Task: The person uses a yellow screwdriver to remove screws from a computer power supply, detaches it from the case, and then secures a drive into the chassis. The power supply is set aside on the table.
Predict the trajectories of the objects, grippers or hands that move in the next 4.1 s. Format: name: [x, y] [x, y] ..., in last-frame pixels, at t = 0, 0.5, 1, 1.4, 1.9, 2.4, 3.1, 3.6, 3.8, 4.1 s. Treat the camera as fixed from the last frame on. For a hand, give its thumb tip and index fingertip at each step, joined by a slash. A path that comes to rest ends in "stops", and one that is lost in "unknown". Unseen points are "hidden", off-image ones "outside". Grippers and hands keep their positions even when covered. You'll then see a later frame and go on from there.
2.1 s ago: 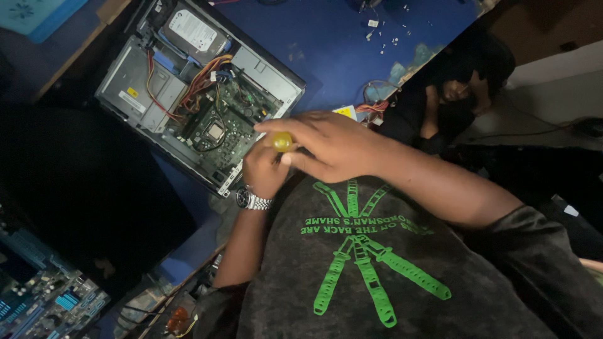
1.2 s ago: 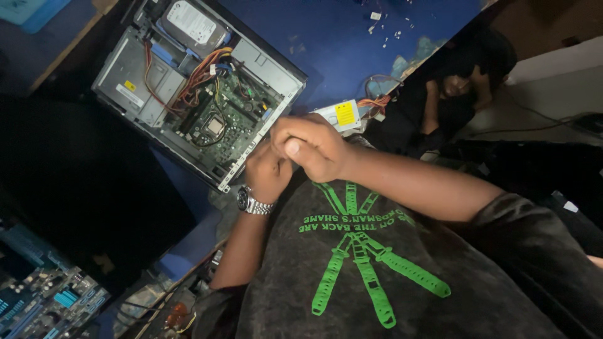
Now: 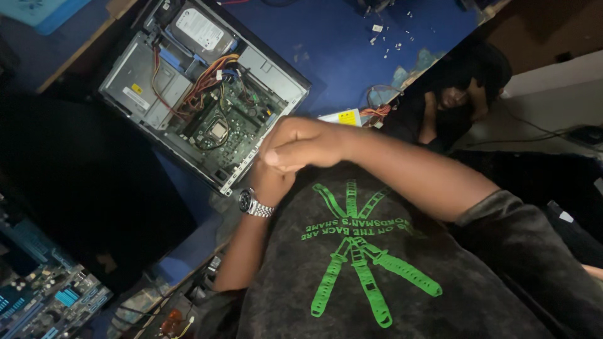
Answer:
yellow screwdriver: [277, 160] [281, 162] [285, 164] [287, 155] [290, 144] [289, 138] [292, 160] [272, 158] [268, 143] [279, 130]
silver power supply with yellow label: [334, 120] [331, 122] [329, 127] [329, 128] [332, 127] [334, 128] [328, 127] [316, 133] [326, 129] [327, 128]
left hand: [296, 159]/[291, 152] [300, 160]/[291, 140] [294, 161]/[290, 149] [294, 153]/[288, 140] [296, 149]/[287, 137] [292, 146]/[288, 135] [294, 152]/[289, 135] [284, 152]/[287, 143] [278, 154]/[278, 145] [282, 156]/[281, 146]
right hand: [268, 152]/[298, 161] [260, 167]/[288, 171] [259, 178]/[275, 172] [266, 184]/[277, 161] [271, 171]/[275, 148] [276, 154]/[280, 144] [271, 175]/[275, 171] [300, 117]/[299, 105] [323, 150]/[317, 109] [320, 144]/[314, 117]

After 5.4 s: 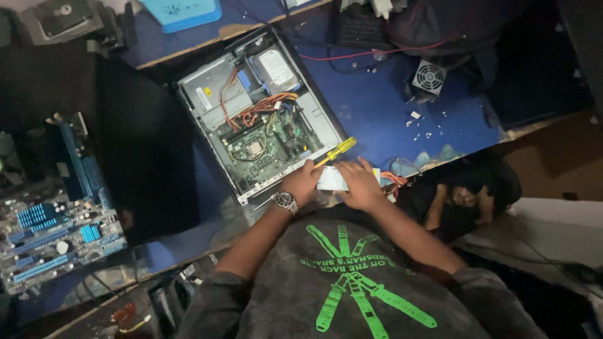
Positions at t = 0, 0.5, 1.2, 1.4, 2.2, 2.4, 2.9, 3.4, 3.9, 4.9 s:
yellow screwdriver: [323, 161] [321, 161] [317, 161] [316, 163] [315, 167] [316, 169] [318, 170] [319, 171] [320, 170] [379, 147]
left hand: [318, 179]/[325, 163] [321, 187]/[325, 164] [318, 173]/[323, 160] [316, 176]/[323, 162] [321, 189]/[318, 169] [320, 187]/[318, 175] [320, 184]/[319, 177] [320, 185]/[321, 180] [325, 188]/[322, 178] [326, 189]/[328, 170]
right hand: [334, 193]/[335, 163] [327, 193]/[326, 180] [316, 187]/[315, 178] [316, 188]/[315, 182] [316, 188]/[315, 183] [316, 185]/[313, 180] [328, 194]/[323, 162] [328, 190]/[325, 160] [325, 190]/[324, 160] [389, 140]/[395, 131]

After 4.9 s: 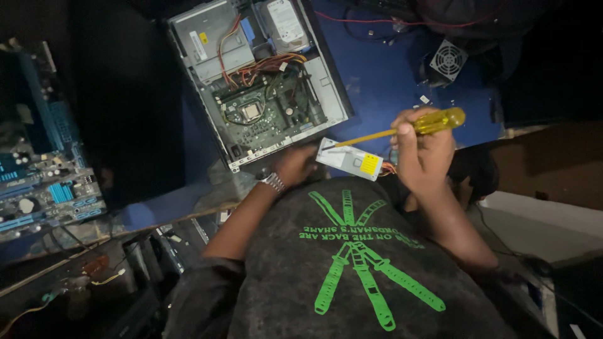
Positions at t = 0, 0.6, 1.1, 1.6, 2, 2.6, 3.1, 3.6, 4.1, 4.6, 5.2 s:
yellow screwdriver: [391, 133] [375, 135] [375, 134] [375, 133] [375, 135] [369, 131] [360, 154] [354, 157] [354, 153] [347, 145] [345, 153]
left hand: [320, 165]/[325, 146] [324, 164]/[328, 135] [324, 164]/[327, 136] [325, 164]/[328, 135] [325, 163]/[328, 135] [326, 166]/[329, 135] [330, 173]/[328, 137] stops
right hand: [403, 126]/[410, 118] [383, 125]/[389, 122] [382, 125]/[388, 120] [382, 124]/[387, 119] [380, 128]/[384, 124] [375, 130]/[381, 121] [409, 140]/[380, 155] [397, 149]/[371, 146] [405, 136]/[369, 150] [380, 115]/[358, 139] [377, 136]/[374, 159]

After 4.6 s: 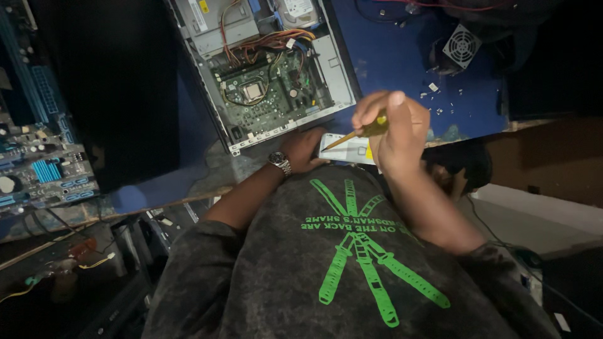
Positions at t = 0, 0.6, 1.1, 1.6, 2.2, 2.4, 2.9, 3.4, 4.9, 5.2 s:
yellow screwdriver: [360, 131] [360, 140] [411, 165] [391, 158] [389, 152] [388, 160] [381, 161] [381, 172] [383, 166] [385, 169]
right hand: [399, 100]/[371, 125] [398, 122]/[389, 147] [331, 165]/[343, 132] [325, 167]/[333, 134] [324, 167]/[332, 135] [325, 166]/[331, 133] [320, 164]/[322, 154] [317, 166]/[329, 129] [317, 163]/[329, 125] [323, 161]/[333, 128]

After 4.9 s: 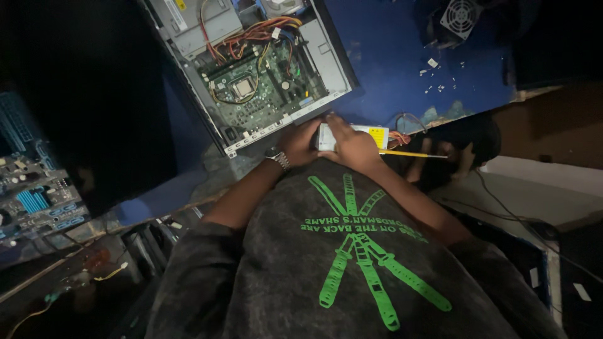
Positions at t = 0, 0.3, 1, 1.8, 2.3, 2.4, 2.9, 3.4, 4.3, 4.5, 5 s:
yellow screwdriver: [386, 152] [389, 154] [388, 150] [384, 155] [378, 159] [357, 155] [382, 163] [382, 167] [381, 168] [383, 170] [499, 131]
left hand: [330, 153]/[329, 112] [331, 155]/[332, 111] [329, 154]/[329, 118] [325, 151]/[329, 116] [327, 152]/[331, 115] [328, 153]/[331, 114] [330, 153]/[331, 117] [331, 150]/[328, 115] [333, 149]/[331, 115] [333, 146]/[330, 115] [332, 155]/[328, 125]
right hand: [318, 155]/[327, 114] [324, 152]/[331, 117] [323, 154]/[329, 120] [324, 157]/[319, 142] [322, 152]/[322, 134] [323, 153]/[328, 123] [322, 152]/[329, 120] [318, 149]/[327, 118] [319, 155]/[328, 122] [318, 155]/[328, 122] [533, 100]/[520, 101]

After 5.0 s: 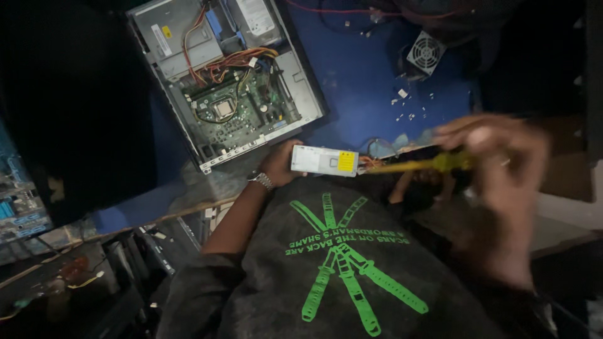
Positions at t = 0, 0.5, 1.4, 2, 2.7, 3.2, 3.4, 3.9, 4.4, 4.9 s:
yellow screwdriver: [429, 164] [393, 80] [357, 86] stops
silver power supply with yellow label: [324, 161] [325, 159] [319, 156] [319, 166] [314, 155] [304, 150] [303, 151] [302, 157] [302, 159] [299, 153]
left hand: [309, 174]/[306, 145] [314, 173]/[289, 136] [325, 174]/[305, 138] [338, 188]/[310, 143] [327, 173]/[307, 134] [316, 168]/[297, 132] [315, 171]/[296, 135] [313, 177]/[296, 135] [315, 173]/[298, 140] [313, 171]/[295, 135]
right hand: [467, 137]/[458, 137] [413, 92]/[412, 90] [332, 184]/[321, 136] [331, 187]/[320, 138] [322, 172]/[310, 129] [315, 168]/[301, 128] [314, 169]/[300, 129] [312, 173]/[300, 135] [314, 173]/[301, 137] [311, 168]/[299, 130]

